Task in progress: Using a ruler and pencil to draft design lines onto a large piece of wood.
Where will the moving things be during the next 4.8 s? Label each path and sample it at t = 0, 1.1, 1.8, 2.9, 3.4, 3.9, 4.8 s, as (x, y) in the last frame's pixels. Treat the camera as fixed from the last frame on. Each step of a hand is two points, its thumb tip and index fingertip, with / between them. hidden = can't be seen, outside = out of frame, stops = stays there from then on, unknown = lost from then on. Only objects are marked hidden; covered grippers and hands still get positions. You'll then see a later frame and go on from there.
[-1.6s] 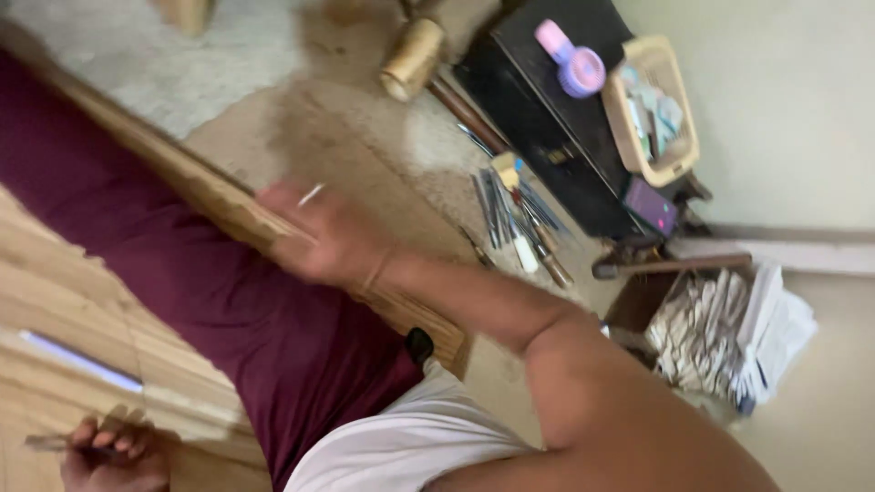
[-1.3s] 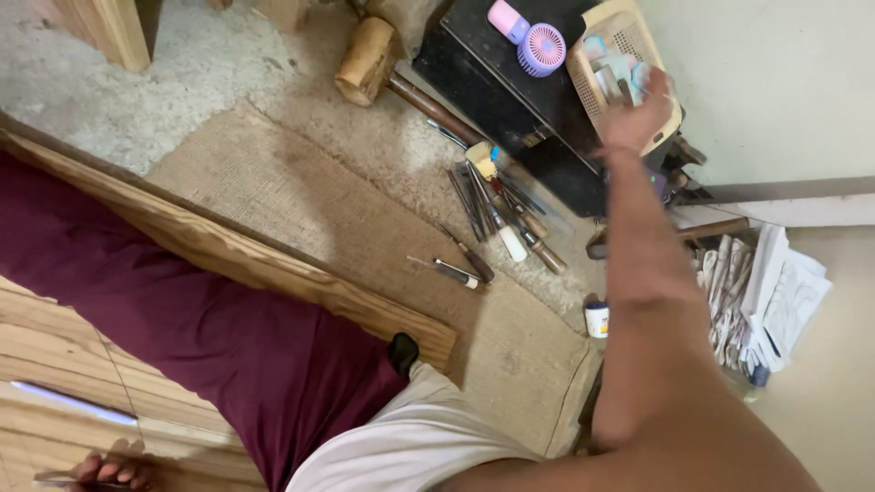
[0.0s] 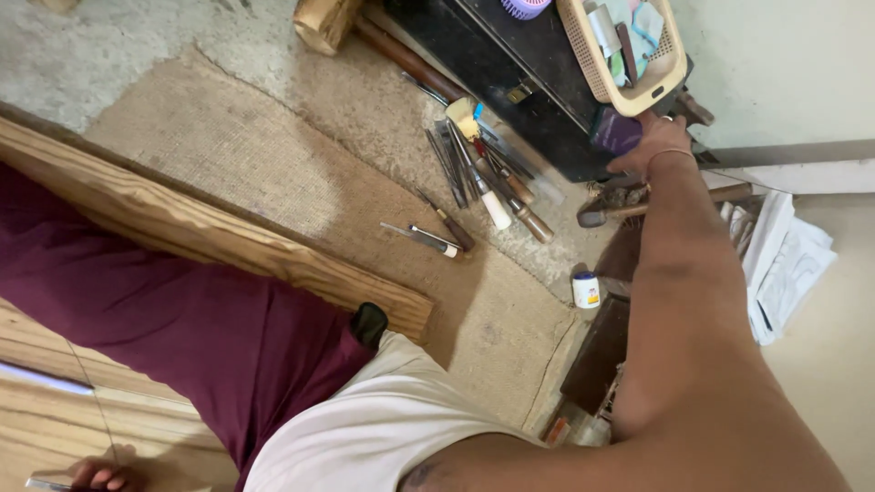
lavender pen: (41, 379) (41, 379) (41, 379) (41, 379) (41, 379) (60, 355) (5, 384)
small steel chisel: hidden (104, 482) (103, 485) (110, 477) outside outside outside
black smartphone: (622, 134) (239, 184) (218, 171) (110, 67) (30, 104) stops
right hand: (612, 174)/(641, 115) (261, 186)/(301, 144) (222, 178)/(263, 135) (118, 82)/(147, 24) (44, 445)/outside (37, 395)/(1, 405) outside

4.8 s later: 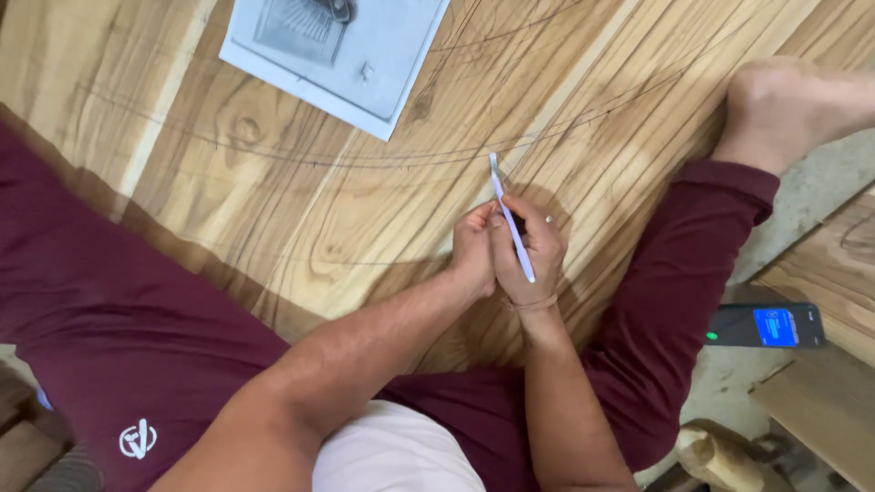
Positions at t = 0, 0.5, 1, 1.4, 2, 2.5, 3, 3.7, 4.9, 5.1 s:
lavender pen: (513, 225) (504, 215) (502, 210) (501, 209) (535, 198) (500, 198) (515, 199) (656, 164) (608, 175) (606, 173)
small steel chisel: (496, 186) (501, 176) (503, 174) (499, 182) (494, 194) (495, 190) (497, 186) (585, 177) hidden hidden
left hand: (501, 205)/(516, 208) (501, 209)/(517, 208) (503, 209)/(517, 209) (501, 211)/(511, 215) (497, 197)/(513, 203) (494, 195)/(509, 204) (502, 194)/(514, 202) (589, 184)/(603, 182) (602, 182)/(608, 185) (599, 175)/(609, 182)
right hand: (502, 215)/(512, 197) (493, 225)/(500, 192) (495, 217)/(500, 183) (494, 213)/(501, 180) (523, 200)/(531, 172) (498, 200)/(500, 173) (516, 200)/(517, 174) (664, 150)/(669, 135) (618, 165)/(617, 150) (614, 160)/(614, 148)

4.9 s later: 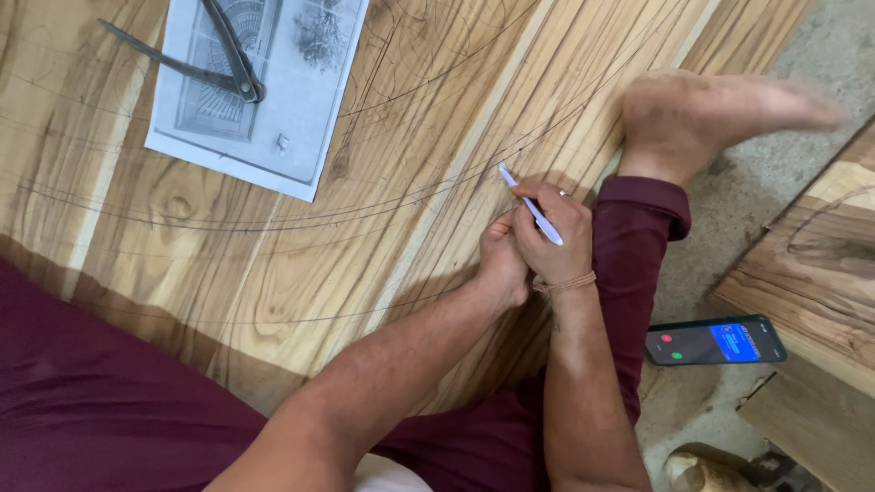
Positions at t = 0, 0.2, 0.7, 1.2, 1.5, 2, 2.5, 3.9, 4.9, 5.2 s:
lavender pen: (532, 206) (530, 205) (626, 191) (618, 184) (612, 182) (611, 181) (604, 180) (638, 135) (667, 111) (664, 106)
small steel chisel: hidden hidden (524, 165) (574, 104) (563, 106) (559, 104) (559, 107) (600, 52) (622, 50) (622, 50)
left hand: (530, 213)/(536, 216) (526, 207)/(536, 212) (515, 180)/(516, 193) (568, 94)/(547, 76) (557, 97)/(541, 68) (553, 97)/(540, 71) (554, 101)/(539, 71) (594, 48)/(564, 43) (615, 45)/(590, 23) (616, 44)/(587, 27)
right hand: (524, 202)/(519, 188) (520, 198)/(517, 186) (611, 176)/(613, 159) (603, 159)/(603, 158) (599, 151)/(599, 149) (596, 148)/(595, 148) (586, 151)/(588, 148) (633, 111)/(636, 97) (657, 85)/(650, 79) (653, 82)/(648, 74)

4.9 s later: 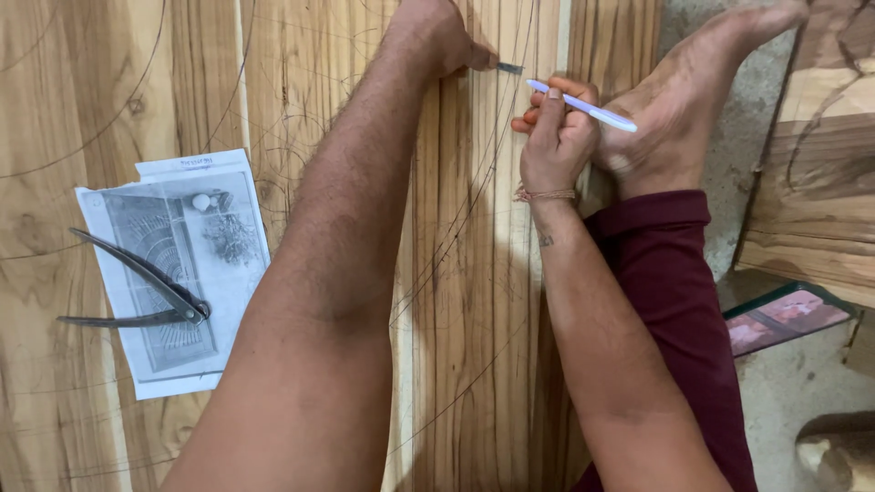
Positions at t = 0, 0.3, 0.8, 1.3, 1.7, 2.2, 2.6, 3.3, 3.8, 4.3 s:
lavender pen: (581, 105) (576, 101) (575, 103) (567, 94) (508, 161) (293, 358) (210, 295) (313, 334) outside (680, 484)
small steel chisel: (505, 67) (505, 65) (508, 68) (408, 241) (351, 445) (347, 437) (344, 431) (340, 424) outside (666, 443)
metal divider compass: (148, 294) (148, 294) (148, 294) (148, 294) (148, 294) (148, 294) (131, 302) (110, 261) stops
left hand: (494, 68)/(459, 61) (495, 65)/(459, 64) (499, 66)/(462, 67) (392, 253)/(385, 263) (338, 457)/(327, 448) (344, 428)/(333, 413) (338, 443)/(325, 423) (333, 436)/(319, 418) outside outside
right hand: (554, 88)/(545, 83) (549, 86)/(541, 79) (547, 87)/(543, 78) (551, 87)/(551, 63) (489, 163)/(494, 138) (288, 373)/(271, 343) (200, 308)/(193, 291) (291, 345)/(290, 315) outside (667, 468)/(679, 476)

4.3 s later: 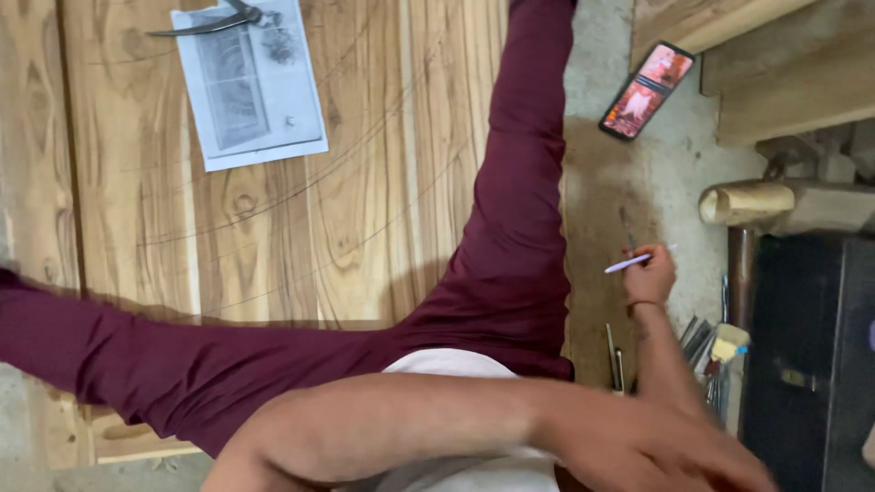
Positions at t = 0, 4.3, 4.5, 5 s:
metal divider compass: (221, 16) (221, 16) (221, 16) outside
long dark ruler: hidden outside outside (59, 4)
left hand: (700, 485)/(714, 485) (208, 142)/(208, 141) (296, 70)/(278, 35) outside
right hand: (627, 250)/(636, 254) outside outside outside

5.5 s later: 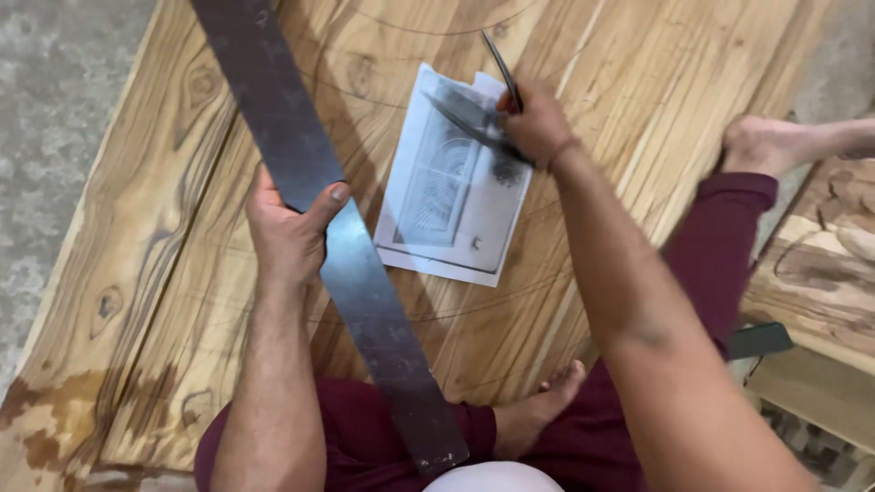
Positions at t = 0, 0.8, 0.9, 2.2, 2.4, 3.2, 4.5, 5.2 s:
metal divider compass: (492, 112) (522, 96) (518, 93) (725, 53) stops
long dark ruler: (323, 198) (331, 117) (331, 103) (398, 171) (480, 163) (611, 300) (519, 187) (497, 94)
left hand: (345, 186)/(312, 158) (345, 182)/(322, 162) (344, 178)/(322, 161) (415, 174)/(372, 132) (507, 163)/(449, 127) (514, 447)/(511, 407) (577, 285)/(525, 268) (597, 272)/(578, 240)
right hand: (497, 126)/(498, 109) (553, 89)/(557, 76) (552, 86)/(558, 69) (623, 244)/(634, 205) (623, 377)/(623, 336) outside (643, 487)/(654, 461) (618, 466)/(619, 456)

